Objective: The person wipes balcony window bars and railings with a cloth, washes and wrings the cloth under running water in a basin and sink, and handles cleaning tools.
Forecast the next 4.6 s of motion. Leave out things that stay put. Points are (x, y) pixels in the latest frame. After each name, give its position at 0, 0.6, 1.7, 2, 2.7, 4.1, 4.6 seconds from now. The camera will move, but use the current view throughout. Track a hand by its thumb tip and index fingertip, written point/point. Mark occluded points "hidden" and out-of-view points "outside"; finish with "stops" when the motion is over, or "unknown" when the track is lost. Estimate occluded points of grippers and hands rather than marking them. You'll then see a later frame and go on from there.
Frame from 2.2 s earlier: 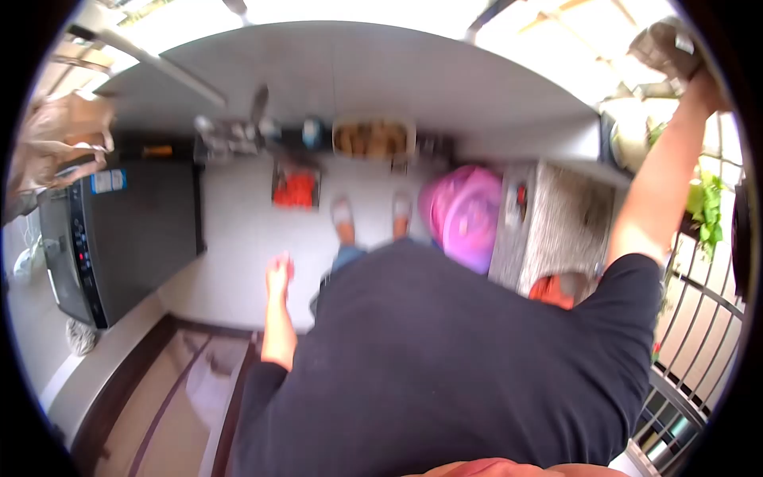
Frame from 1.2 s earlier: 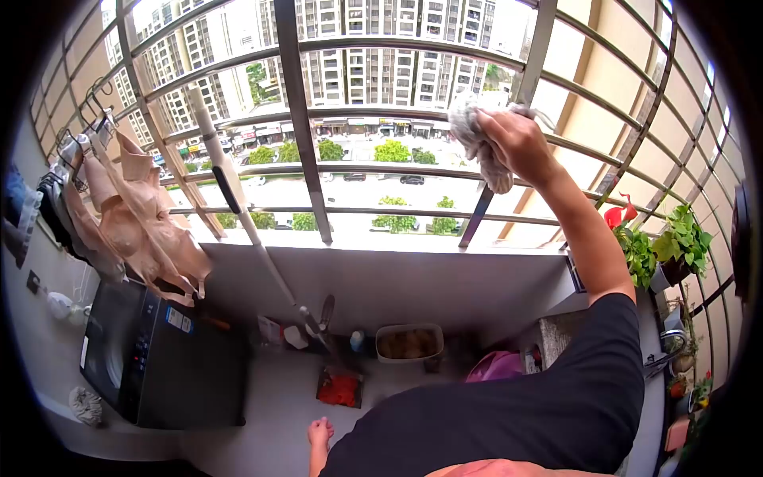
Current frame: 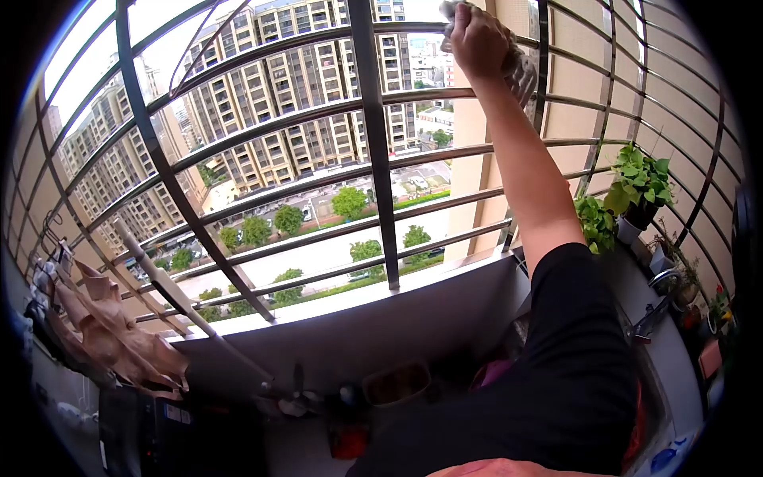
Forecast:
grey-white cleaning cloth: (501, 48) (511, 57) (261, 72) (419, 118) (587, 103) (568, 78) hidden
left hand: (349, 446)/(350, 452) (361, 452)/(366, 457) (344, 454)/(345, 459) (354, 446)/(355, 451) (373, 435)/(372, 441) (396, 95)/(369, 64) (409, 210)/(371, 179)
right hand: (454, 9)/(460, 12) (513, 41)/(505, 28) (212, 87)/(190, 75) (417, 98)/(410, 86) (587, 86)/(590, 92) (554, 47)/(556, 46) (567, 111)/(566, 109)

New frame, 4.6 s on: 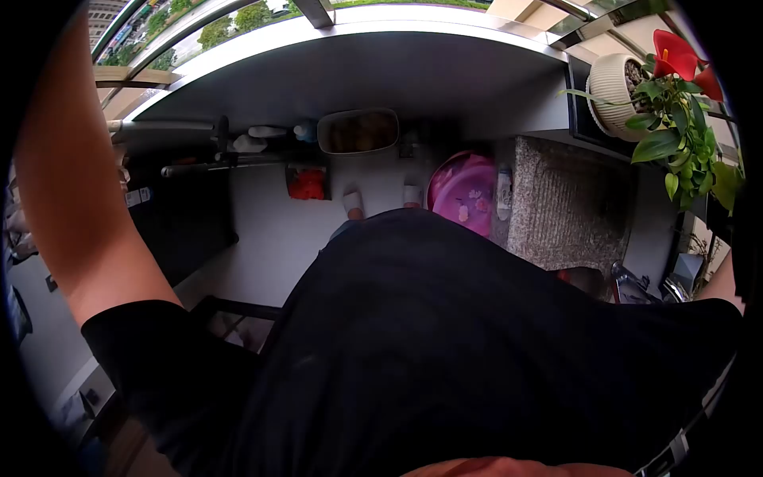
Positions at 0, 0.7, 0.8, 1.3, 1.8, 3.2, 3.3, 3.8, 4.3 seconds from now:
grey-white cleaning cloth: hidden hidden hidden (323, 209) (237, 269) (297, 281) (307, 280) (316, 314) (309, 286)
light pink translucent plastic basin: (465, 197) (465, 197) (465, 197) (465, 197) (471, 218) (597, 219) stops

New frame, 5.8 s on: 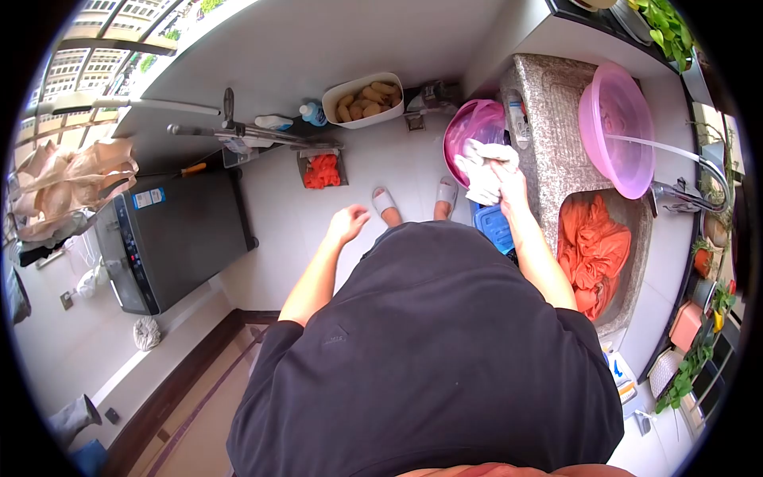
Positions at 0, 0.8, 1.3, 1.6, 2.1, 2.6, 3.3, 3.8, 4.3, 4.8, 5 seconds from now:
grey-white cleaning cloth: (486, 169) (498, 188) (335, 194) (304, 248) (326, 184) (362, 193) (390, 185) (396, 196) (379, 175) (361, 148) (386, 148)
printed plastic detergent bag: (432, 95) (432, 95) (432, 95) (437, 91) (439, 148) (508, 214) (527, 147) (417, 174) (385, 155) (390, 143) (424, 117)
left hand: (369, 216)/(364, 211) (319, 183)/(304, 168) (341, 202)/(336, 188) (311, 254)/(303, 245) (323, 194)/(322, 163) (373, 179)/(362, 171) (397, 175)/(396, 162) (417, 172)/(417, 174) (382, 152)/(385, 154) (350, 128)/(354, 112) (402, 126)/(401, 97)
right hand: (493, 163)/(493, 158) (500, 178)/(502, 176) (419, 115)/(420, 114) (420, 101)/(424, 99) (463, 159)/(463, 145) (517, 210)/(523, 204) (559, 161)/(548, 150) (437, 166)/(436, 156) (409, 165)/(415, 153) (437, 187)/(439, 176) (439, 156)/(440, 145)

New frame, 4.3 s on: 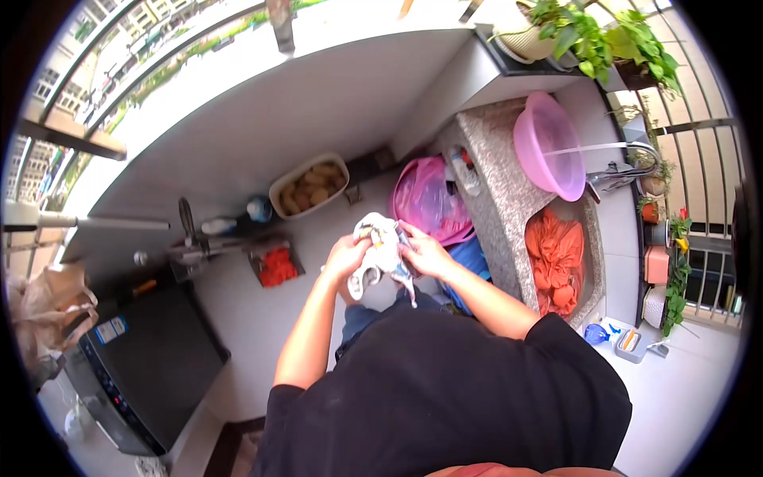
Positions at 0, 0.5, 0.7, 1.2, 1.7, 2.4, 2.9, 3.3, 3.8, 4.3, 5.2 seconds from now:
grey-white cleaning cloth: (370, 265) (359, 246) (395, 244) (433, 236) (451, 236) hidden hidden (387, 242) (404, 238) (535, 213) (535, 129)
printed plastic detergent bag: (386, 248) (384, 242) (392, 215) (436, 217) (521, 275) (515, 387) (511, 373) (544, 364) (545, 363) (546, 373) (546, 373)
left hand: (368, 242)/(367, 242) (343, 229)/(344, 211) (404, 218)/(396, 190) (438, 217)/(439, 194) (471, 217)/(462, 207) (319, 226)/(303, 228) (377, 233)/(360, 234) (396, 233)/(376, 232) (410, 209)/(406, 217) (536, 180)/(546, 189) (539, 131)/(529, 147)
right hand: (399, 247)/(398, 234) (443, 263)/(436, 251) (439, 236)/(426, 222) (460, 261)/(457, 238) (551, 322)/(555, 298) (561, 388)/(566, 396) (545, 374)/(549, 372) (575, 374)/(580, 370) (563, 365)/(573, 369) (557, 253)/(540, 238) (528, 140)/(527, 142)

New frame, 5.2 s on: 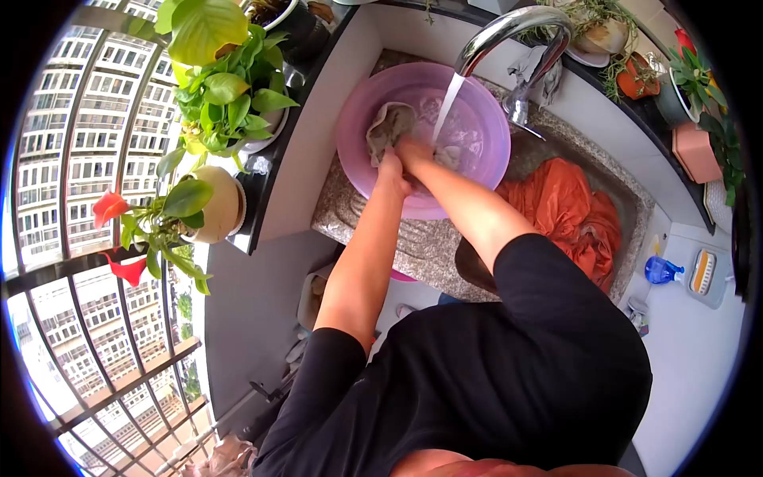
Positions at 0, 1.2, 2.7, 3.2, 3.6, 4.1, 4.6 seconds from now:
grey-white cleaning cloth: (393, 131) (412, 136) (389, 131) (401, 134) (379, 149) (393, 129) (412, 146)
left hand: (389, 144)/(407, 158) (389, 140)/(388, 154) (370, 115)/(391, 103) (394, 130)/(410, 128) (331, 113)/(384, 116) (405, 168)/(400, 145) (396, 138)/(397, 123)
right hand: (397, 153)/(406, 147) (429, 120)/(434, 116) (435, 134)/(424, 128) (393, 159)/(388, 151) (391, 138)/(372, 119) (401, 133)/(365, 121) (403, 167)/(405, 163)

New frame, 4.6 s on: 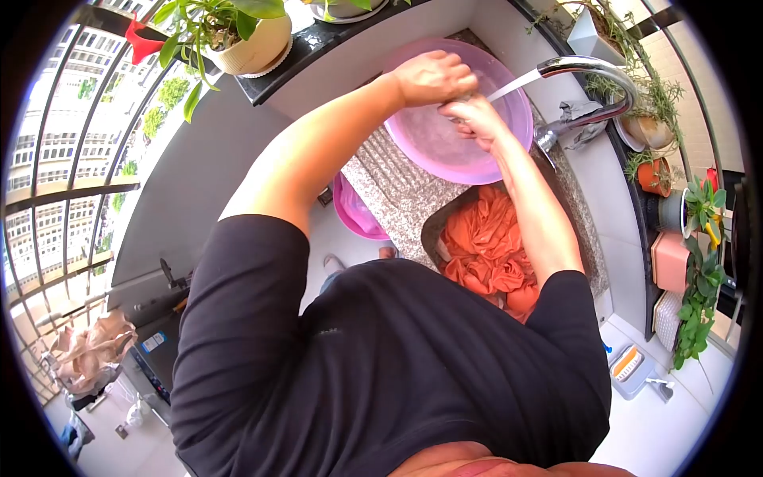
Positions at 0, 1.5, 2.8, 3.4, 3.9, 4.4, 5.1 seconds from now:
grey-white cleaning cloth: (463, 100) (435, 128) (282, 339) (265, 349) (203, 305) (283, 366) (302, 374)
light pink translucent plastic basin: (458, 113) (458, 113) (455, 113) (441, 132) (438, 131) (235, 201) (235, 201)
left hand: (453, 86)/(462, 76) (413, 141)/(405, 120) (290, 336)/(290, 337) (270, 346)/(267, 346) (209, 310)/(204, 308) (285, 364)/(288, 367) (303, 370)/(304, 370)
right hand: (444, 111)/(446, 110) (443, 147)/(456, 114) (484, 160)/(477, 156) (476, 179)/(471, 176) (484, 181)/(476, 187) (203, 291)/(197, 258) (184, 307)/(181, 289)

